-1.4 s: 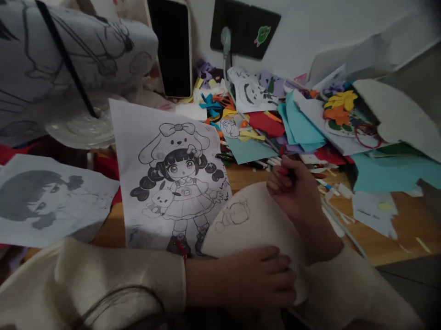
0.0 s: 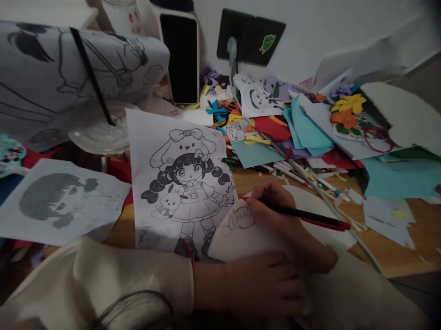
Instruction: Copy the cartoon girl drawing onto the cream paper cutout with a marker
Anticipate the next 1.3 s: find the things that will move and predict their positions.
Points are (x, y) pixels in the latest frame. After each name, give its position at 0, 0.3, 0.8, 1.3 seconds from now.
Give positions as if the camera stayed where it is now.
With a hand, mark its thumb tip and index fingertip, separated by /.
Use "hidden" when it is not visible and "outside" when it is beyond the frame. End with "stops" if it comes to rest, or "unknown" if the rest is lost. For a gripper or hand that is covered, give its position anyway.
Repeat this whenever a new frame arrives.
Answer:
black and red marker: (298, 214) (312, 196) (293, 217) (271, 242)
round cream paper cutout: (270, 237) (272, 235) (280, 226) (284, 224)
right hand: (248, 198)/(258, 199) (267, 180)/(278, 184) unknown

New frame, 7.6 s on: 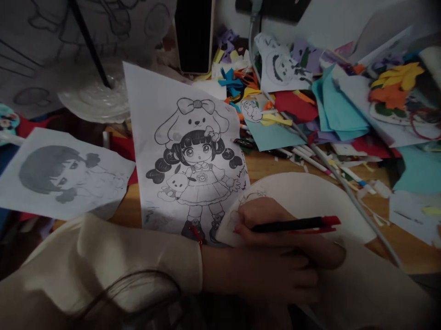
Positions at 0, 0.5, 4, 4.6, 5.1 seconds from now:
round cream paper cutout: (296, 211) (297, 209) hidden (260, 229) (261, 230)

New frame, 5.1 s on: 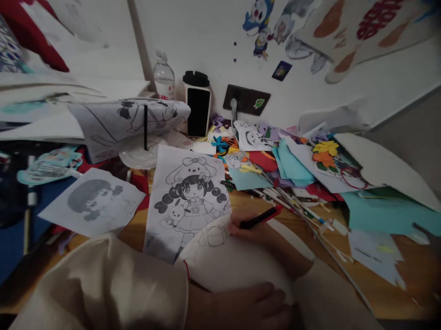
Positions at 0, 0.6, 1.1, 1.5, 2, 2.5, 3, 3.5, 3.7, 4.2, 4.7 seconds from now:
left hand: outside/(288, 320) outside outside outside stops

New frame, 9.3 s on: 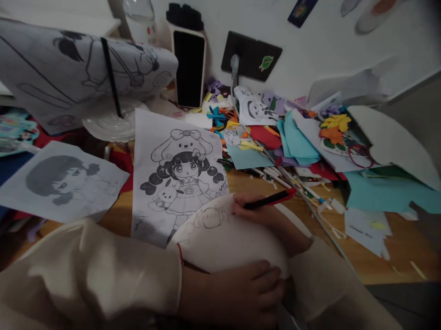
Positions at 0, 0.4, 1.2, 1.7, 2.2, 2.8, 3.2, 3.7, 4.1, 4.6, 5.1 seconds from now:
right hand: (234, 206)/(251, 211) (235, 206)/(252, 211) (230, 215)/(250, 217) (233, 213)/(251, 217) (236, 209)/(251, 214) (234, 213)/(252, 215) (233, 214)/(251, 215) (237, 210)/(252, 213) (237, 210)/(252, 214) (238, 212)/(253, 215) (235, 216)/(253, 218)

